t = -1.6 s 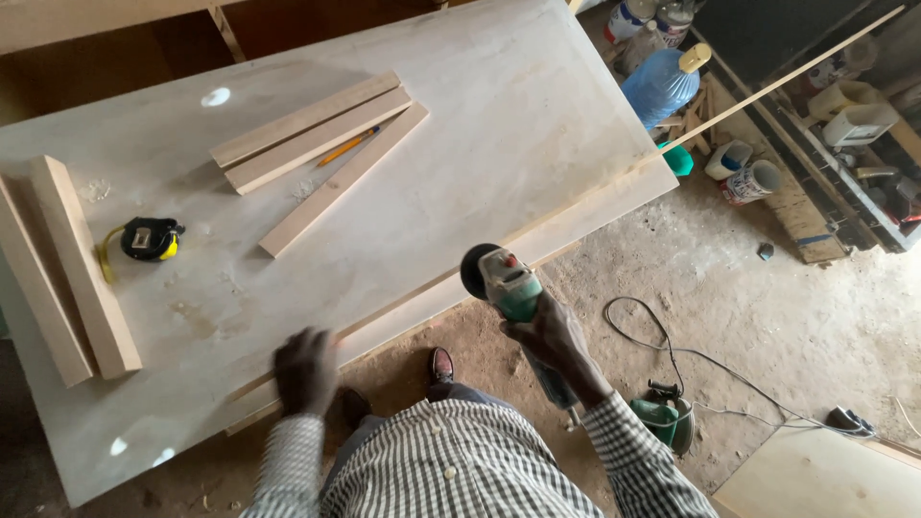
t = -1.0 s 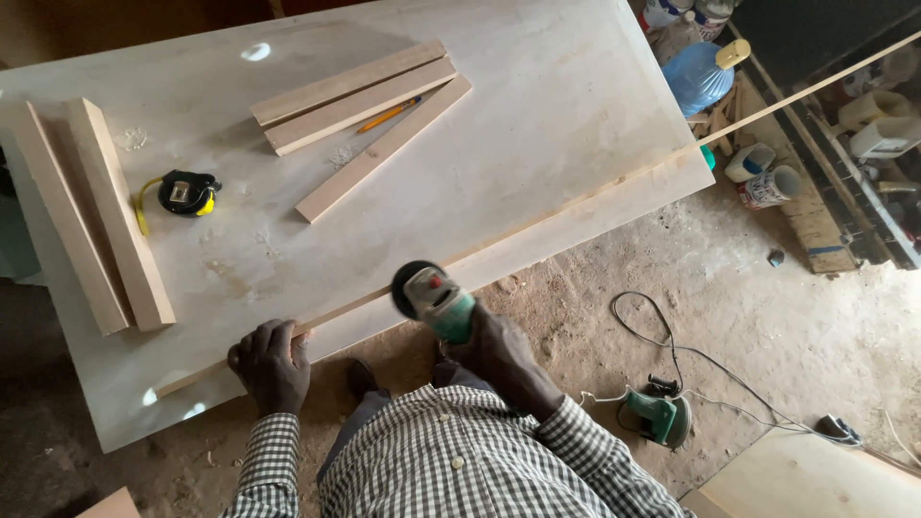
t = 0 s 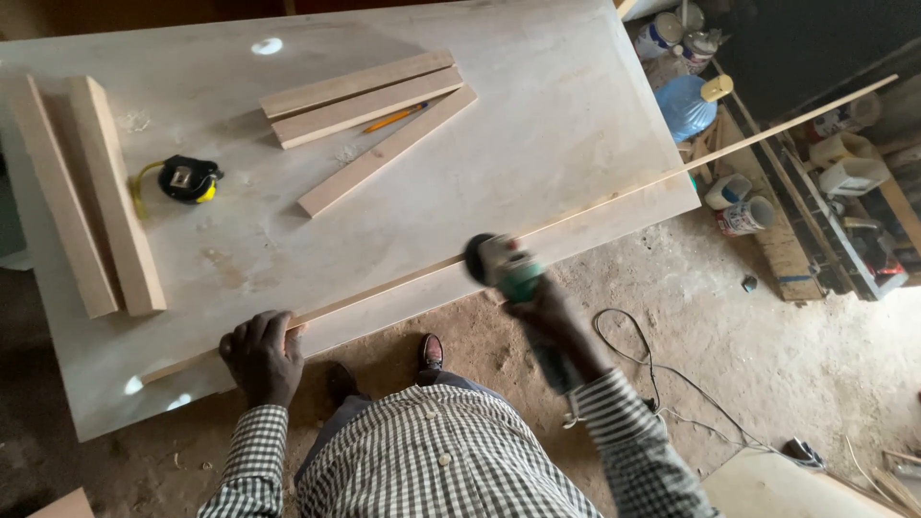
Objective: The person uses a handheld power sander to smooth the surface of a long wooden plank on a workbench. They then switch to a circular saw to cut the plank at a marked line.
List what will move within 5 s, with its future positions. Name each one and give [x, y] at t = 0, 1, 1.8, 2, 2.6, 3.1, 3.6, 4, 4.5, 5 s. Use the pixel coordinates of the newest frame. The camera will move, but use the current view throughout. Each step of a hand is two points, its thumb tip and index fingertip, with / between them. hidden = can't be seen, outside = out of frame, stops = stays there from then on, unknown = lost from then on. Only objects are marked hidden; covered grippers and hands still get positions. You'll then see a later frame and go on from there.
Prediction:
green and silver handheld power sander: [524, 299] [598, 297] [513, 316] [442, 332] [519, 309] [449, 324] [535, 300] [584, 276] [608, 268] [545, 287]
long thin wooden plank: [532, 233] [541, 231] [445, 268] [447, 268] [440, 270] [439, 268] [443, 267] [467, 257] [490, 251] [490, 253]
left hand: [302, 325]/[290, 316] [327, 314]/[316, 306] [315, 327]/[301, 317] [321, 323]/[308, 320] [322, 324]/[305, 316] [313, 326]/[304, 311] stops
right hand: [508, 314]/[521, 270] [567, 291]/[588, 282] [488, 329]/[507, 309] [423, 367]/[450, 333] [489, 318]/[507, 300] [439, 356]/[463, 333] [514, 309]/[524, 291] [558, 275]/[570, 261] [590, 270]/[594, 253] [532, 308]/[544, 283]

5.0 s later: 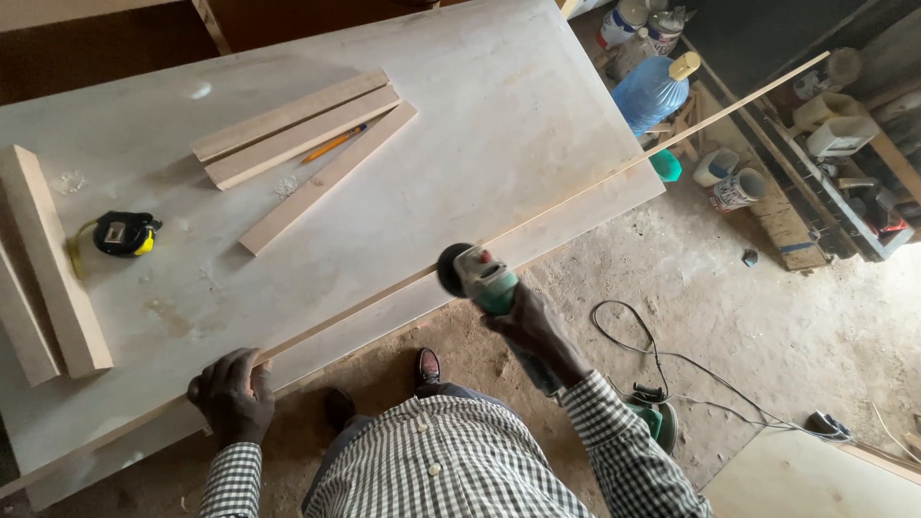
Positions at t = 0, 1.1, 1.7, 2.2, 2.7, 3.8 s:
green and silver handheld power sander: [494, 298] [442, 352] [495, 311] [410, 337] [536, 292] [495, 311]
long thin wooden plank: [429, 270] [369, 307] [374, 305] [353, 317] [365, 309] [354, 311]
left hand: [264, 363]/[259, 353] [201, 402]/[193, 394] [300, 349]/[291, 345] [301, 349]/[290, 343] [297, 350]/[288, 344] [307, 340]/[299, 334]
right hand: [481, 322]/[494, 293] [421, 383]/[446, 356] [471, 329]/[488, 311] [395, 374]/[426, 321] [508, 295]/[522, 277] [471, 322]/[484, 306]

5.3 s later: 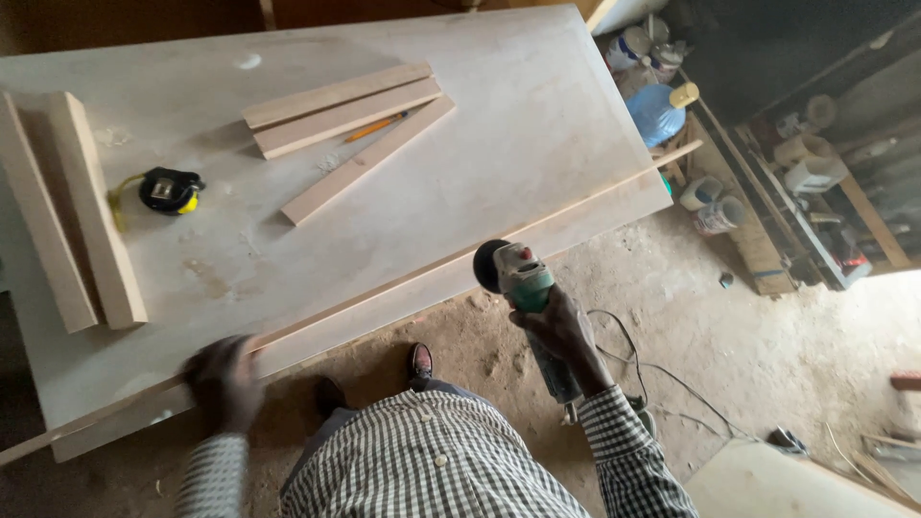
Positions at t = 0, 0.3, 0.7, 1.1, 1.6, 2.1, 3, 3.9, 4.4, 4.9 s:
green and silver handheld power sander: [530, 302] [522, 305] [430, 330] [543, 285] [461, 307] [460, 308] [493, 303] [525, 278] [530, 273] [619, 237]
long thin wooden plank: [367, 295] [349, 306] [347, 307] [352, 305] [352, 302] [358, 297] [344, 310] [385, 291] [383, 291] [394, 287]
left hand: [259, 344]/[258, 338] [290, 343]/[280, 330] [329, 321]/[322, 314] [332, 318]/[324, 312] [333, 317]/[324, 311] [336, 314]/[325, 307] [367, 310]/[359, 296] [373, 301]/[362, 296] [371, 302]/[362, 294] [376, 297]/[369, 297]
right hand: [511, 316]/[519, 300] [496, 321]/[516, 304] [433, 358]/[452, 333] [518, 293]/[532, 279] [452, 336]/[471, 306] [448, 337]/[468, 309] [467, 318]/[484, 297] [517, 302]/[532, 278] [516, 296]/[533, 279] [603, 245]/[609, 222]

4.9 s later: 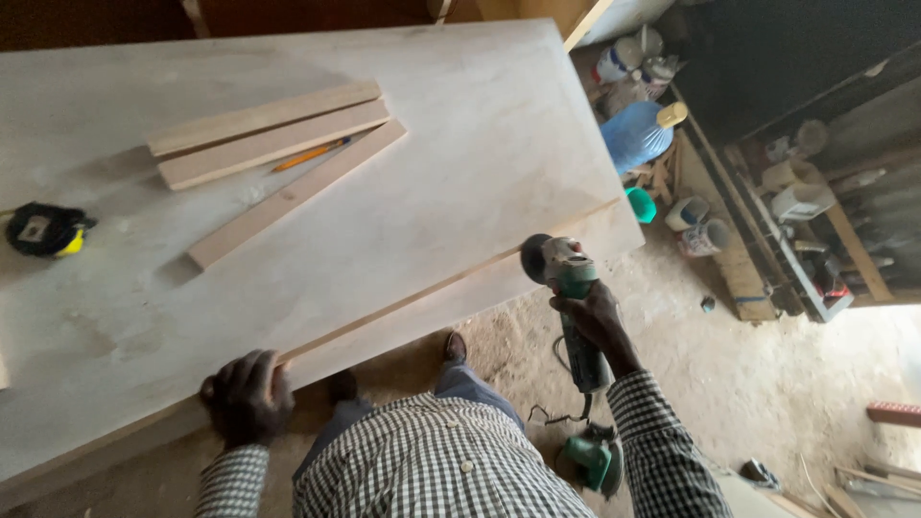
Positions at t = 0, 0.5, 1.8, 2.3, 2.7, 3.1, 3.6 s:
green and silver handheld power sander: [573, 292] [531, 298] [666, 240] [674, 241] [667, 241] [697, 238] [588, 275]
long thin wooden plank: [309, 345] [395, 309] [414, 300] [422, 297] [416, 301] [417, 300] [409, 302]
left hand: [284, 358]/[278, 357] [406, 312]/[401, 303] [416, 306]/[405, 302] stops
right hand: [554, 302]/[564, 273] [526, 326]/[547, 301] [649, 248]/[656, 244] [653, 250]/[659, 243] [654, 251]/[658, 240] [679, 239]/[682, 232] [583, 294]/[592, 271]

